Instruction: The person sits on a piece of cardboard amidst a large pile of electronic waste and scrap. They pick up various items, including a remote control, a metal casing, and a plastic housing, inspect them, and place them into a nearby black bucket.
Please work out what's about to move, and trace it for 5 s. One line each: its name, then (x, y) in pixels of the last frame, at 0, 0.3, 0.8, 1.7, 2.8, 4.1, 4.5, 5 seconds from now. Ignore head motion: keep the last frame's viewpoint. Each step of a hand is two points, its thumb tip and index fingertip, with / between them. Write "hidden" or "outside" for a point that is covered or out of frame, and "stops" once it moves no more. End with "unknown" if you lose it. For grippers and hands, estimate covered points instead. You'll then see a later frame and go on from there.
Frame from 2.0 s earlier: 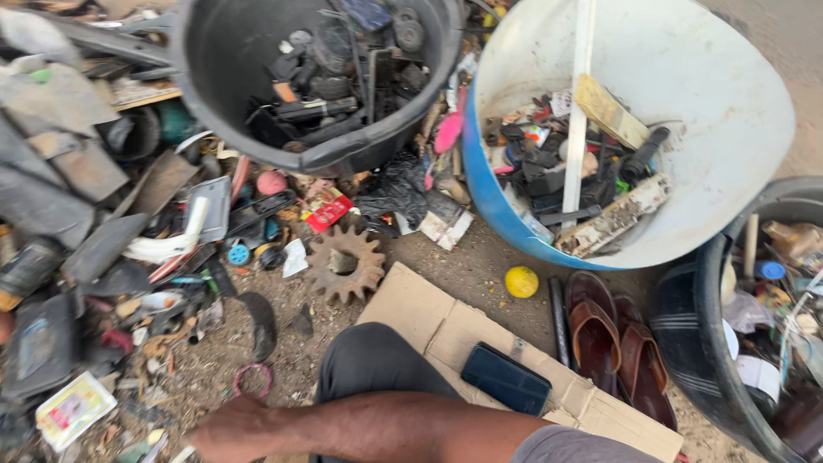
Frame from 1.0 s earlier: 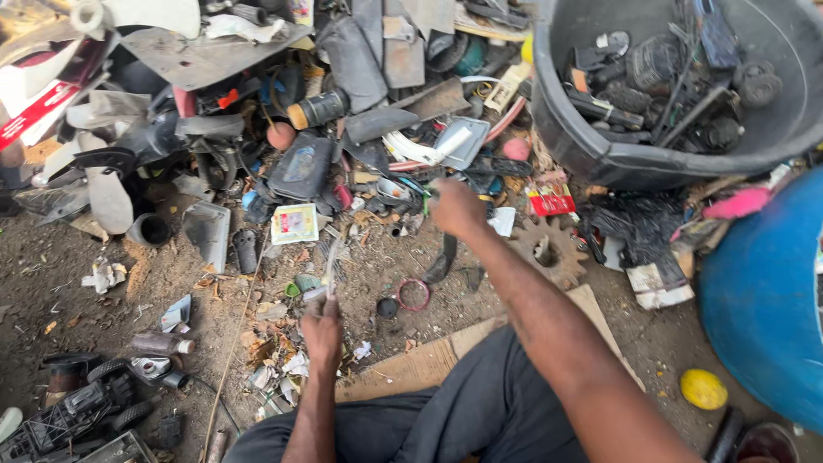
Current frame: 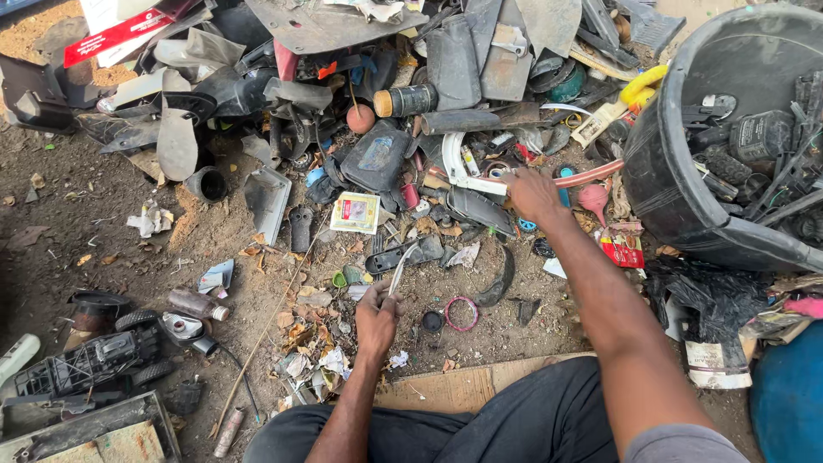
curved white plastic strip: (400, 266) (402, 264) (414, 264) (433, 271) stops
long pink tube: (579, 177) (567, 243) hidden hidden hidden hidden hidden hidden
grey rectangular plastic casing: (478, 208) (478, 208) (478, 208) (366, 286) (430, 284) hidden hidden hidden
black remote-like plastic shell: (386, 260) (386, 260) (386, 260) (397, 266) (381, 289) hidden hidden hidden
curved black plastic piece: (499, 277) (499, 277) (499, 277) (499, 277) (499, 277) (499, 277) (473, 270) (427, 292)
left hand: (391, 300)/(391, 284) (395, 296)/(395, 280) (401, 299)/(401, 281) (358, 297)/(350, 292) (400, 301)/(401, 291) (377, 320)/(376, 307) (397, 306)/(401, 304) (416, 311)/(422, 301)
right hand: (513, 199)/(508, 184) (521, 245)/(518, 230) unknown

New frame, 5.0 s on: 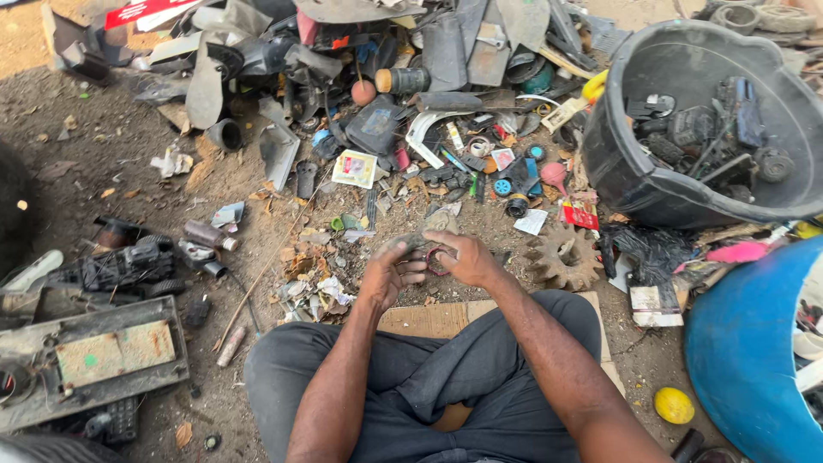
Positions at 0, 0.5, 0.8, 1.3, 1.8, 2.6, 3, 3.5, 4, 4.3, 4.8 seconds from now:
curved black plastic piece: (414, 240) (740, 140) hidden hidden hidden hidden hidden hidden hidden hidden hidden
round black part with yellow band: (517, 206) (517, 206) (517, 206) (467, 206) (572, 223) (700, 40) (700, 40) hidden hidden hidden hidden
flat black plastic housing piece: hidden hidden hidden (515, 178) (515, 178) (515, 173) (418, 243) (408, 246) (412, 246) (423, 247) (418, 262)
pink rubber bulb: (553, 174) (553, 174) (553, 174) (553, 174) (553, 174) (553, 174) (553, 174) (534, 169) (517, 199) outside hidden
blue rectangular plastic piece: (531, 176) (531, 176) (531, 176) (531, 176) (531, 176) (531, 176) (531, 176) (514, 177) (471, 172) stops
left hand: (404, 250)/(409, 244) (412, 248)/(415, 247) (412, 250)/(414, 250) (411, 254)/(413, 255) (415, 252)/(417, 253) (413, 254)/(413, 254) (409, 249)/(401, 238) (399, 253)/(398, 248) (403, 247)/(399, 246) (415, 247)/(414, 238) (406, 270)/(401, 256)
right hand: (440, 258)/(426, 233) (716, 163)/(724, 152) (582, 168)/(588, 159) (472, 205)/(465, 199) (573, 230)/(568, 210) (521, 186)/(517, 180) (451, 216)/(449, 214) (529, 187)/(533, 166) (524, 202)/(525, 184) (755, 135)/(810, 120) (427, 274)/(434, 244)

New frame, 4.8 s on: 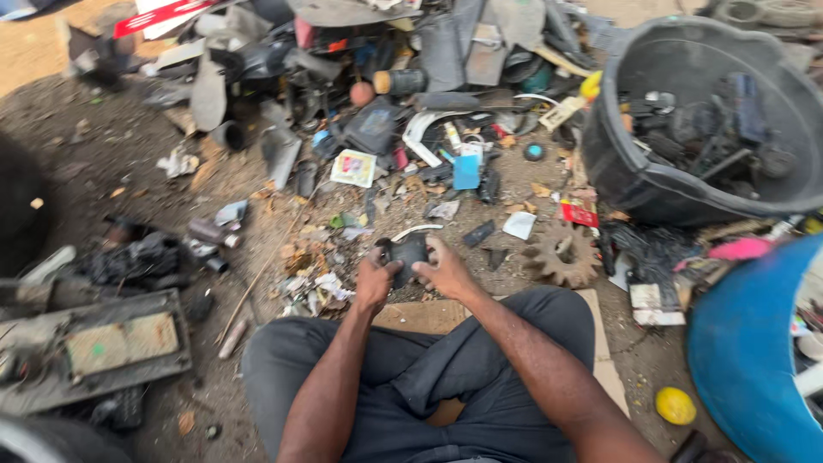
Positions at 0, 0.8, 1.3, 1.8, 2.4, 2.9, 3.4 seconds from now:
curved white plastic strip: (414, 230) (414, 230) (414, 230) (385, 242) (394, 226) (371, 226) (381, 234)
flat black plastic housing piece: (408, 255) (255, 276) hidden hidden hidden hidden hidden
pink plastic ring: (438, 257) (438, 257) (438, 257) (438, 257) (408, 257) (383, 256) (382, 265)
left hand: (398, 263)/(394, 250) (255, 287)/(244, 279) (107, 384)/(87, 366) (362, 252)/(354, 240) (388, 247)/(380, 244) (377, 253)/(375, 241) (378, 249)/(377, 241)
right hand: (416, 267)/(425, 238) (405, 268)/(405, 250) (430, 232)/(429, 223) (406, 228)/(404, 228) (407, 250)/(408, 245) (478, 238)/(481, 232) (475, 225)/(472, 220)

